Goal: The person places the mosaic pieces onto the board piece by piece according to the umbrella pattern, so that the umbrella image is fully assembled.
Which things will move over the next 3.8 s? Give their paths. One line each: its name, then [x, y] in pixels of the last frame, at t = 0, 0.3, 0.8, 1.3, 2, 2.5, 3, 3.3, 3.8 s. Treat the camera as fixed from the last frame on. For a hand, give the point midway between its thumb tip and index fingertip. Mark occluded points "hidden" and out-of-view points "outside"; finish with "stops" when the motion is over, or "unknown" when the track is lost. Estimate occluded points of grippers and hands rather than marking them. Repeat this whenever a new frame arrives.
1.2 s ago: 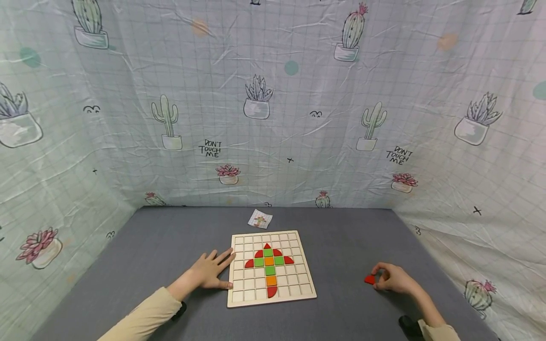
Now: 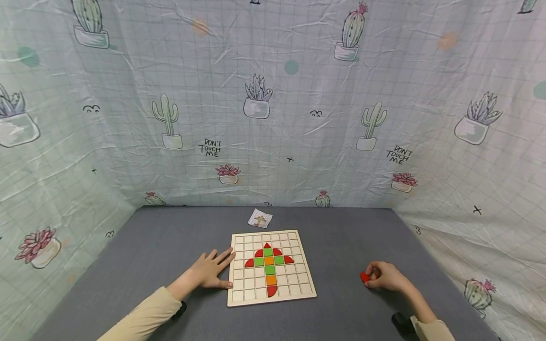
red quarter-circle mosaic piece: [364, 278] [360, 277] [337, 274] [309, 278] [277, 290] [265, 292] [262, 291] [262, 291] hidden
right hand: [365, 283] [360, 282] [339, 279] [310, 282] [279, 295] [268, 295] [264, 295] [263, 295] unknown

